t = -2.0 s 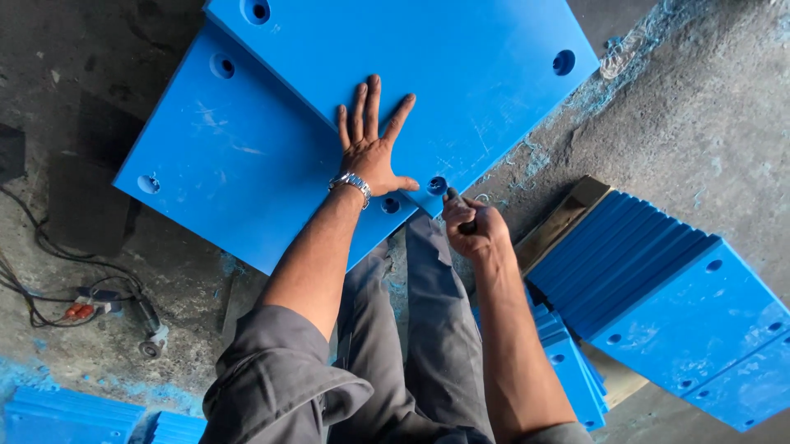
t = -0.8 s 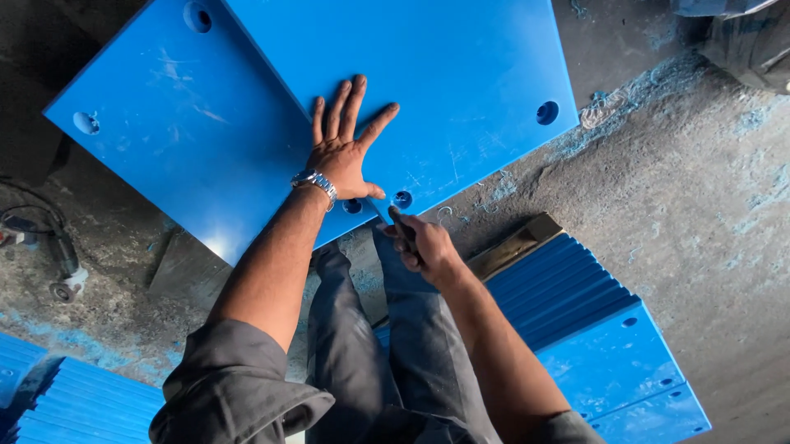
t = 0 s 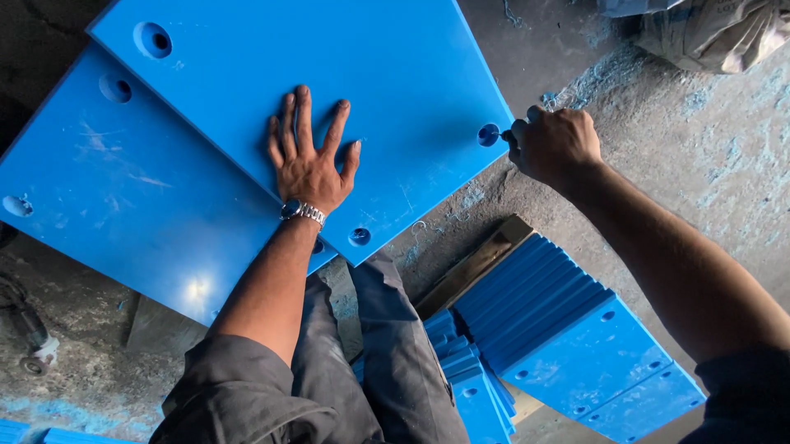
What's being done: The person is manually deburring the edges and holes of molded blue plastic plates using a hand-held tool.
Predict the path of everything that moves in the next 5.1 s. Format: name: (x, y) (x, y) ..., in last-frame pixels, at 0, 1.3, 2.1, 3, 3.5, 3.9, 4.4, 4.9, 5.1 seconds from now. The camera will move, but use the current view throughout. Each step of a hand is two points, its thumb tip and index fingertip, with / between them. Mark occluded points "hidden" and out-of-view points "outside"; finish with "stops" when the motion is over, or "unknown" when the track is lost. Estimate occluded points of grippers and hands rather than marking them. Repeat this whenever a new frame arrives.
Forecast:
dark-handled deburring tool: (511, 137) (524, 157) outside outside outside (173, 34) (180, 15) (173, 58) outside
left hand: (356, 142)/(346, 101) (354, 142)/(344, 103) (361, 145)/(350, 103) (360, 142)/(350, 101) (359, 139)/(346, 96) (365, 132)/(350, 91) (367, 133)/(352, 89) (374, 129)/(358, 86) (371, 133)/(358, 91)
right hand: (506, 140)/(525, 137) (527, 143)/(509, 133) outside outside outside (188, 38)/(182, 15) (179, 24)/(217, 6) (143, 26)/(162, 70) outside/(121, 10)

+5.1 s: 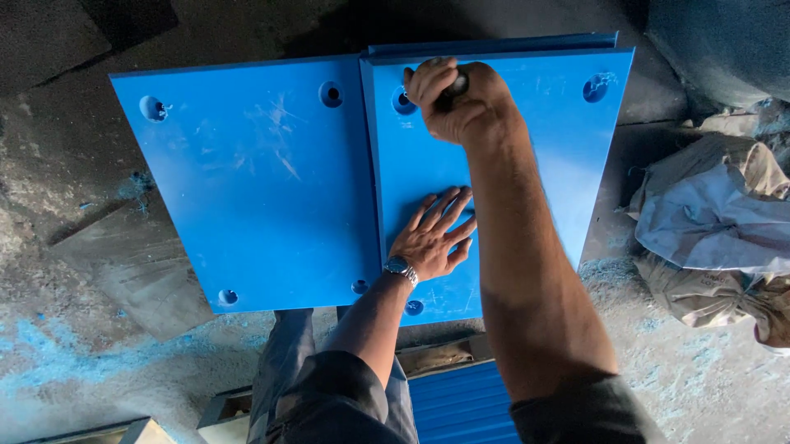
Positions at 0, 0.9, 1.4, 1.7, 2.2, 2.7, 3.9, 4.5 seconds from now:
dark-handled deburring tool: (452, 86) (431, 77) (420, 73) (424, 64) (480, 110) (423, 333) outside outside
blue plastic plate with four holes: (491, 195) (491, 195) (491, 195) (491, 195) (491, 195) (487, 200) (321, 430) outside
left hand: (467, 245)/(480, 213) (473, 242)/(488, 211) (473, 237)/(489, 204) (474, 234)/(489, 200) (454, 218)/(469, 183) (451, 110)/(454, 58) (353, 368)/(330, 367) (350, 419)/(341, 411)
right hand: (441, 66)/(407, 68) (479, 61)/(484, 45) (448, 73)/(436, 61) (449, 62)/(439, 47) (464, 137)/(463, 127) (413, 313)/(410, 322) outside outside

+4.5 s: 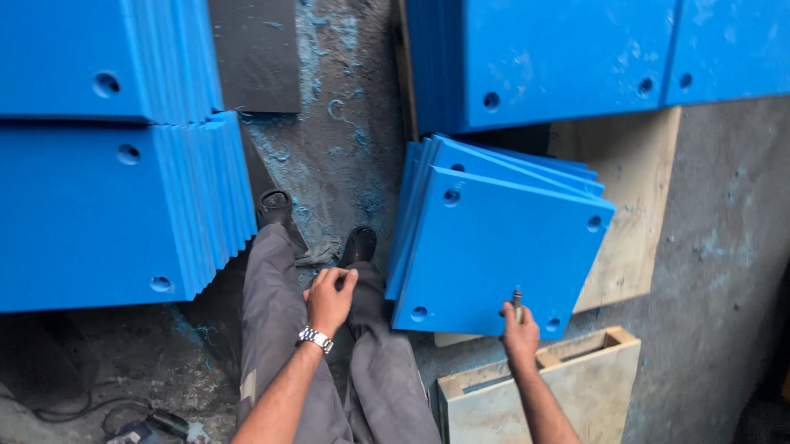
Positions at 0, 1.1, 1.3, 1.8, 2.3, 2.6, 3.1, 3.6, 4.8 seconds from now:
dark-handled deburring tool: (517, 305) (144, 100) (158, 104) (150, 136) (192, 111) outside outside outside outside
left hand: (355, 274)/(351, 276) (140, 131)/(49, 74) (140, 128)/(47, 72) (135, 125)/(39, 73) (129, 129)/(32, 72) (110, 123)/(22, 59) (64, 79)/(18, 54) (67, 81)/(21, 57) (72, 77)/(30, 50)
right hand: (507, 308)/(505, 314) (150, 111)/(149, 92) (157, 112)/(176, 103) (142, 119)/(152, 139) (193, 93)/(171, 102) outside outside outside outside

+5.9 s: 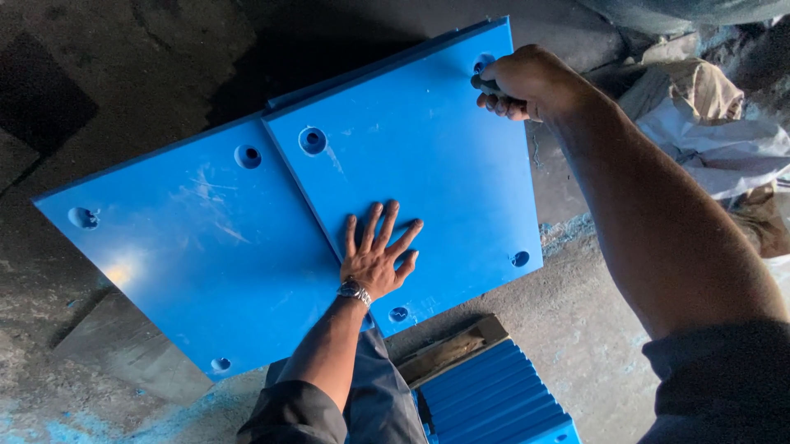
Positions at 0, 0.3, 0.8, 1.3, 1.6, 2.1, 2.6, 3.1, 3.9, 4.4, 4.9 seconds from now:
dark-handled deburring tool: (490, 86) (538, 60) (369, 150) (317, 112) (340, 142) (336, 117) (470, 260) (431, 311) outside outside outside
blue plastic plate with four holes: (417, 179) (417, 179) (417, 179) (417, 179) (417, 179) (417, 179) (417, 179) (425, 181) (371, 390) outside outside
left hand: (415, 256)/(421, 224) (412, 254)/(417, 222) (418, 251)/(421, 217) (424, 253)/(424, 216) (424, 251)/(425, 213) (416, 247)/(417, 212) (409, 223)/(404, 187) (351, 162)/(331, 124) (285, 295)/(266, 302) (372, 403)/(352, 399) outside
right hand: (482, 72)/(487, 100) (536, 31)/(517, 45) (360, 156)/(365, 137) (325, 117)/(341, 100) (335, 142)/(370, 149) (323, 99)/(301, 119) (454, 253)/(457, 262) (422, 297)/(423, 304) outside outside outside

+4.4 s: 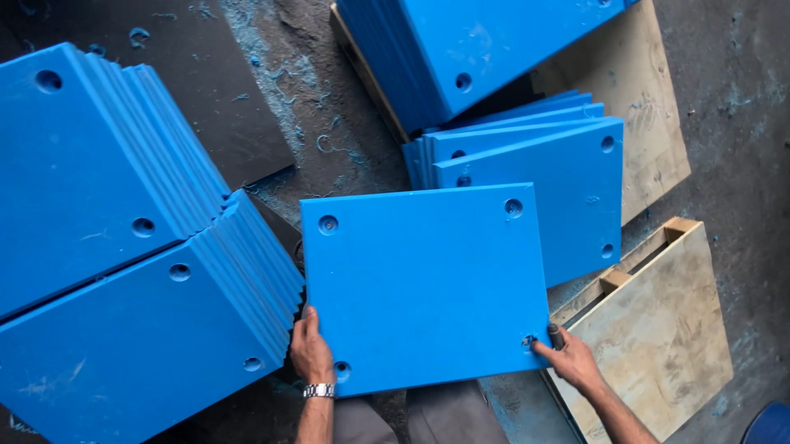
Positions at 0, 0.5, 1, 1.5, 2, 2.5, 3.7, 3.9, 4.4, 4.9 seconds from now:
dark-handled deburring tool: (557, 337) (575, 274) (354, 334) (202, 334) (180, 328) (180, 318) (206, 291) (149, 250) (117, 216) (152, 251)
blue plastic plate with four holes: (423, 287) (477, 229) stops
left hand: (306, 315)/(315, 322) (392, 286)/(383, 270) (262, 330)/(258, 328) (157, 353)/(100, 341) (158, 349)/(95, 329) (163, 348)/(92, 327) (159, 337)/(83, 315) (153, 327)/(63, 298) (157, 318)/(61, 290) (157, 319)/(66, 289)
right hand: (532, 349)/(545, 331) (558, 269)/(563, 268) (346, 346)/(346, 332) (200, 344)/(198, 324) (183, 342)/(186, 320) (184, 330)/(190, 309) (198, 279)/(197, 286) (142, 259)/(154, 245) (125, 220)/(126, 204) (139, 242)/(160, 258)

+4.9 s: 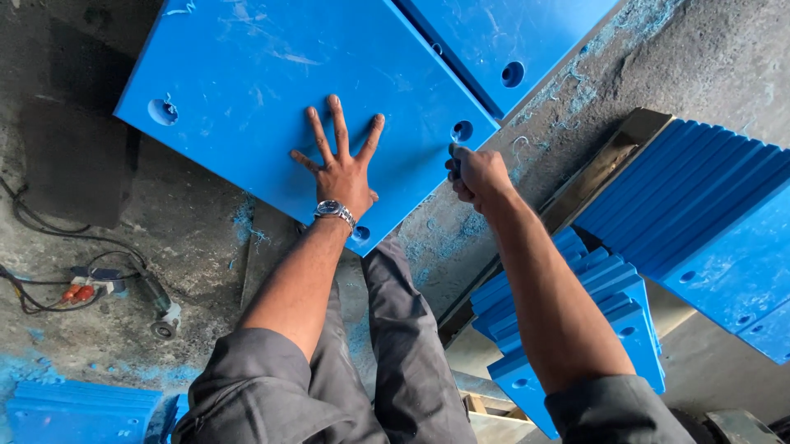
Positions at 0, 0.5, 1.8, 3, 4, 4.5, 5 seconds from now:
dark-handled deburring tool: (456, 160) (486, 159) outside (331, 9) (182, 115) (208, 153) (197, 139)
left hand: (374, 197)/(381, 113) (375, 198)/(381, 113) (272, 141)/(203, 31) (273, 138)/(210, 28) (229, 162)/(144, 112) (223, 155)/(145, 109) (222, 158)/(144, 111)
right hand: (458, 145)/(451, 170) (487, 141)/(471, 122) outside outside (190, 128)/(193, 111) (203, 143)/(208, 161) (190, 116)/(167, 117)

